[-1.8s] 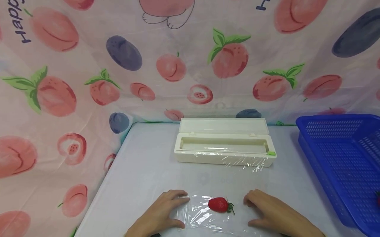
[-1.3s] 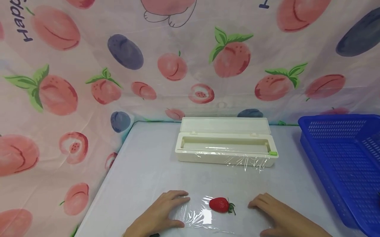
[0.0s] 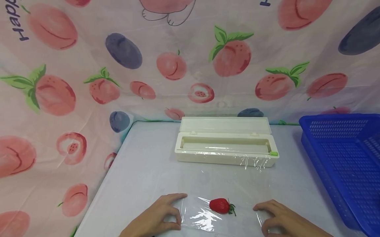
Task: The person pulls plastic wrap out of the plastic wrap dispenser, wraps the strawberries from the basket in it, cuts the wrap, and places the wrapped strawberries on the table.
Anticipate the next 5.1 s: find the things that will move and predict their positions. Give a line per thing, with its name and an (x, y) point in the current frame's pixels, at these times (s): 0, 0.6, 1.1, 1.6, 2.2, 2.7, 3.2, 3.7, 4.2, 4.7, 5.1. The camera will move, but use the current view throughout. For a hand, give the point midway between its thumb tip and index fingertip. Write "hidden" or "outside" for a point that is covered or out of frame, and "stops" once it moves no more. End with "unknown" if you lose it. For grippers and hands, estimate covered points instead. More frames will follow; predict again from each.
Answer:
red strawberry: (220, 206) (220, 206) (220, 203) (220, 202) (220, 200) (220, 198) stops
clear plastic wrap sheet: (217, 213) (220, 211) (220, 201) (220, 198) (221, 196) (220, 194) (221, 192) stops
left hand: (181, 228) (182, 219) (183, 202) (182, 194) (182, 191) stops
right hand: (264, 236) (259, 221) (262, 215) (264, 202) (261, 198) (259, 196) (259, 195) (262, 192) (259, 194) (260, 196) (262, 198)

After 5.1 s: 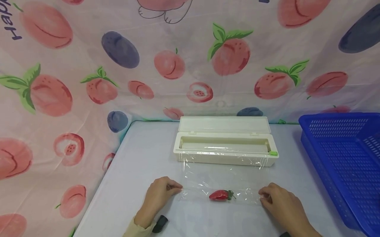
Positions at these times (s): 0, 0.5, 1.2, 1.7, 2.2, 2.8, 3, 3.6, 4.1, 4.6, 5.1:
red strawberry: (220, 196) (218, 199) (219, 190) (218, 190) (218, 184) stops
clear plastic wrap sheet: (221, 191) (220, 194) (222, 188) (222, 188) (222, 183) stops
left hand: (182, 190) (185, 184) (195, 196) (192, 189) (192, 181) (187, 178) (186, 177) (185, 174) (186, 175) stops
right hand: (261, 198) (254, 196) (252, 199) (254, 196) (256, 190) (255, 184) stops

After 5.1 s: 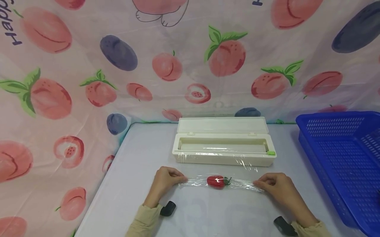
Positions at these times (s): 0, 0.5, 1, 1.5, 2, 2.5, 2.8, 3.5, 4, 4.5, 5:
clear plastic wrap sheet: (221, 181) (221, 181) (221, 180) (199, 178) stops
left hand: (186, 179) (185, 179) (179, 176) (186, 168) (201, 163) (221, 161) (235, 158) (267, 152) (277, 153) (272, 152) (267, 152)
right hand: (256, 183) (259, 183) (265, 177) (273, 158) (266, 148) (266, 147) (266, 148) (267, 149) stops

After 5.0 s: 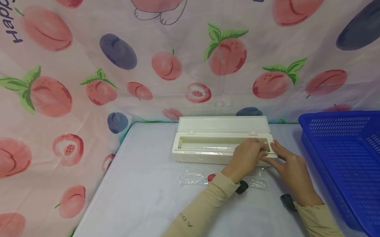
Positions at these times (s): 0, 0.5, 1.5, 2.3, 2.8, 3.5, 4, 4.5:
red strawberry: (211, 177) (211, 177) (211, 177) (211, 177) (211, 177) (211, 177) (218, 179) (219, 180)
clear plastic wrap sheet: (199, 178) (199, 178) (199, 178) (199, 178) (199, 178) (199, 178) (229, 179) (231, 179)
left hand: (268, 152) (261, 152) (216, 151) (188, 150) (179, 149) (195, 157) (218, 175) (222, 181)

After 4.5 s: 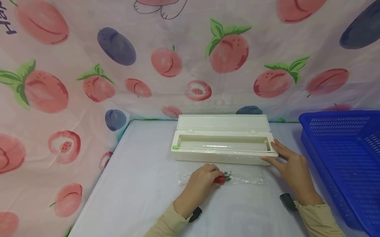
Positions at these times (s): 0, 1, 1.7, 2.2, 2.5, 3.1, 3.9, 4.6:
clear plastic wrap sheet: (232, 178) (230, 177) (231, 178) (230, 180) (226, 181) (222, 175) (221, 183) (221, 182)
right hand: (268, 150) (268, 149) (268, 151) (266, 150) (235, 173) (220, 186) (222, 186) (223, 185)

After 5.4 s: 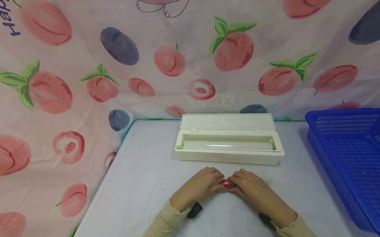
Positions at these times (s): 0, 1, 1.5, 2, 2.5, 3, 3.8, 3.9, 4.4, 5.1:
red strawberry: (226, 184) (224, 174) (229, 177) (231, 176) (230, 170) (230, 166) (227, 166) (226, 166) (223, 165) (225, 168)
clear plastic wrap sheet: (226, 183) (223, 177) (226, 180) (230, 179) (229, 174) (229, 173) (227, 173) (226, 172) stops
left hand: (225, 181) (224, 173) (228, 173) (229, 173) (229, 166) (227, 164) (228, 164) (226, 162) (224, 161) (225, 164)
right hand: (229, 185) (231, 169) (238, 161) (238, 165) (235, 165) (229, 167) (229, 169) (228, 171) (227, 178) (234, 175)

